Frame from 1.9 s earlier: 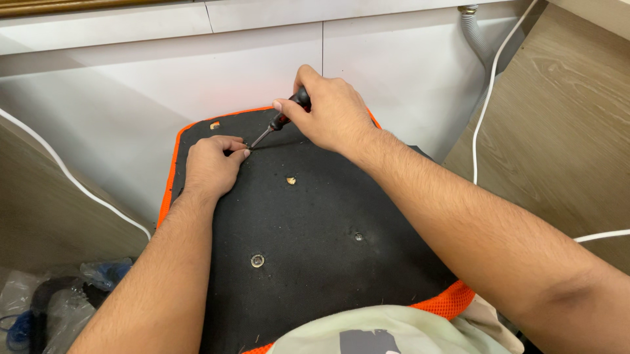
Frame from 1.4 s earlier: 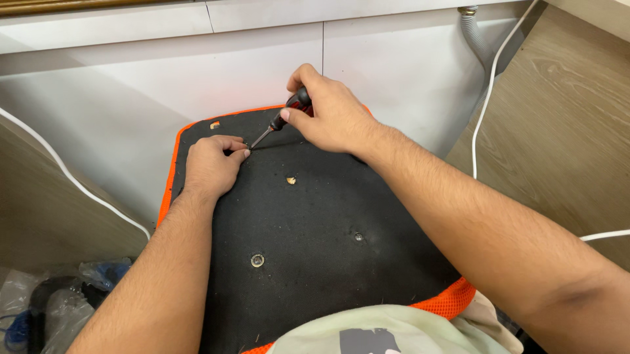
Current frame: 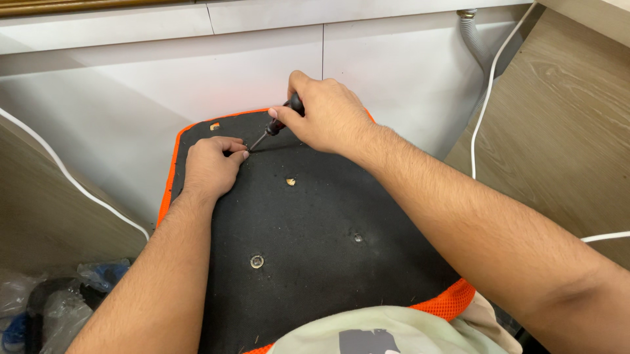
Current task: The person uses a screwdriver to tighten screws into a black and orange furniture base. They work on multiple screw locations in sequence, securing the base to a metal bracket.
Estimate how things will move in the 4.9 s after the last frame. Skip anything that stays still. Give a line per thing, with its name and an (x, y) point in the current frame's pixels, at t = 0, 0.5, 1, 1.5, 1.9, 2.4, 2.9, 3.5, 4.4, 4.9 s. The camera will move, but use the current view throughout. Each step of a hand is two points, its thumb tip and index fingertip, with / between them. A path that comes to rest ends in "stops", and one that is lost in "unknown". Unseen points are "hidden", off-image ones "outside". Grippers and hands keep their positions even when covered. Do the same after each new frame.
black and red screwdriver: (276, 124) (278, 125) (275, 124) (273, 125) (273, 126) (271, 124) (271, 126) (270, 126) (317, 125) (316, 135)
left hand: (244, 154)/(245, 151) (245, 155)/(244, 151) (237, 152)/(243, 152) (227, 160)/(246, 150) (230, 159)/(246, 149) (231, 159)/(244, 151) (232, 158)/(244, 151) (233, 157)/(245, 152) (245, 155)/(244, 152) (244, 151)/(242, 153)
right hand: (280, 115)/(302, 104) (282, 111)/(302, 98) (274, 118)/(286, 95) (279, 119)/(302, 107) (278, 119)/(301, 109) (268, 127)/(275, 88) (277, 127)/(280, 104) (277, 126)/(288, 104) (334, 121)/(342, 109) (332, 131)/(342, 120)

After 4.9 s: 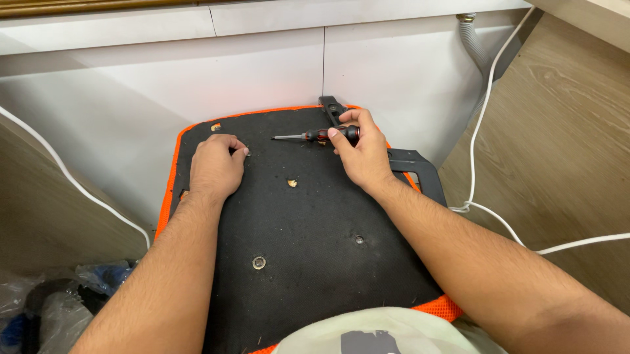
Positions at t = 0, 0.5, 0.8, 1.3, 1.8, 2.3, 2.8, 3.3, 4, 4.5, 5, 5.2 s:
black and red screwdriver: (316, 136) (316, 136) (316, 136) (315, 137) (315, 137) (316, 139) (316, 139) (316, 139) (317, 140) (307, 149) (302, 150) (301, 149)
right hand: (332, 132)/(342, 121) (332, 131)/(341, 122) (331, 132)/(340, 122) (331, 133)/(339, 123) (331, 133)/(339, 123) (332, 135)/(340, 125) (332, 136)/(340, 126) (332, 135)/(341, 126) (334, 135)/(342, 125) (327, 139)/(333, 127) (323, 141)/(328, 130) (323, 140)/(329, 131)

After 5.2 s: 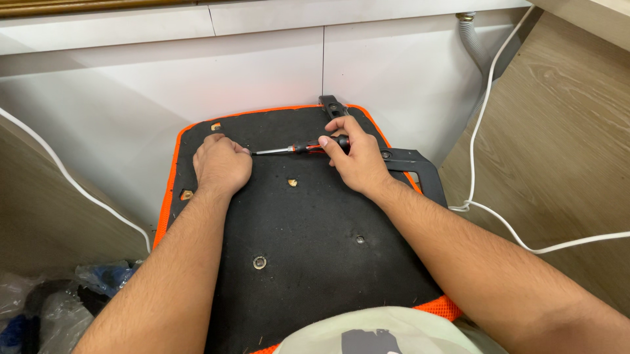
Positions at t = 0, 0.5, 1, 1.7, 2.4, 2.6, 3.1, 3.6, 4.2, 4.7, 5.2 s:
black and red screwdriver: (301, 148) (299, 148) (308, 144) (310, 142) (309, 142) (310, 140) (293, 131) (287, 126) (285, 122) (279, 123) (275, 123)
right hand: (322, 140)/(329, 131) (320, 142)/(326, 134) (327, 136)/(335, 127) (329, 133)/(338, 125) (328, 133)/(336, 125) (329, 128)/(340, 120) (308, 116)/(316, 109) (301, 115)/(307, 103) (302, 113)/(303, 101) (284, 113)/(289, 92) (274, 118)/(268, 92)

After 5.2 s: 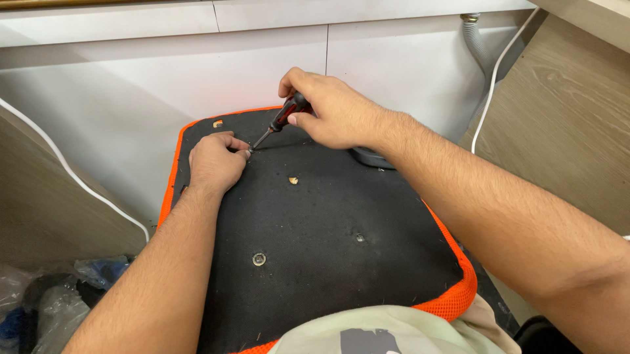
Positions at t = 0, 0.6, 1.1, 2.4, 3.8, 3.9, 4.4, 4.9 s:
black and red screwdriver: (280, 121) (278, 120) (278, 120) (270, 121) (272, 122) (275, 125) (291, 138) (287, 134)
right hand: (279, 116)/(274, 90) (290, 107)/(311, 99) (275, 113)/(284, 80) (271, 103)/(280, 94) (270, 115)/(281, 97) (269, 113)/(286, 100) (296, 136)/(308, 117) (289, 134)/(295, 107)

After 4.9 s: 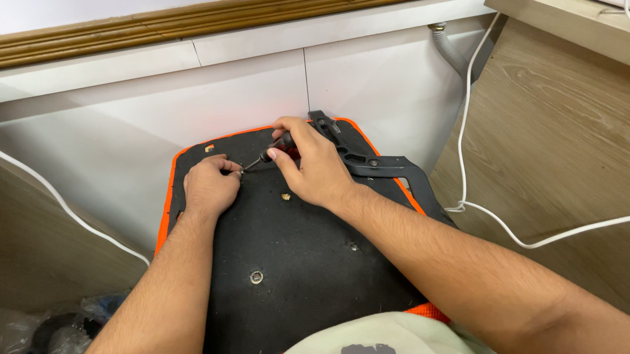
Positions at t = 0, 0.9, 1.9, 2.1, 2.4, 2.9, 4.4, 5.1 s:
black and red screwdriver: (271, 153) (261, 144) (266, 145) (266, 145) (267, 147) (264, 148) (267, 148) (274, 152)
right hand: (273, 153)/(275, 127) (260, 136)/(264, 118) (262, 134)/(273, 114) (271, 135)/(290, 125) (274, 138)/(292, 124) (263, 137)/(275, 121) (271, 146)/(266, 134) (278, 148)/(279, 127)

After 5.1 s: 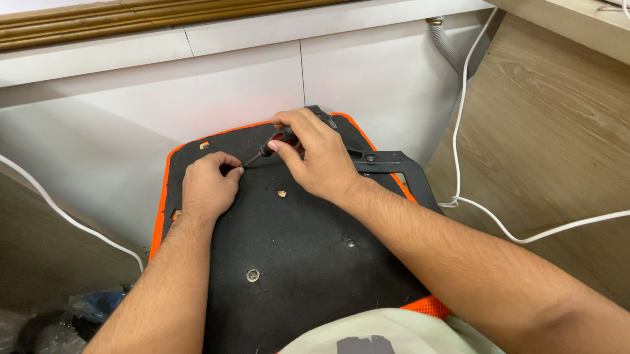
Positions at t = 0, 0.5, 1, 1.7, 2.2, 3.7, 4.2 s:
black and red screwdriver: (270, 148) (289, 152) (286, 152) (282, 155) (279, 154) (272, 145) (272, 149)
right hand: (274, 143)/(275, 122) (307, 144)/(316, 136) (297, 153)/(302, 131) (292, 157)/(297, 135) (283, 155)/(290, 139) (275, 150)/(293, 127) (276, 148)/(300, 134)

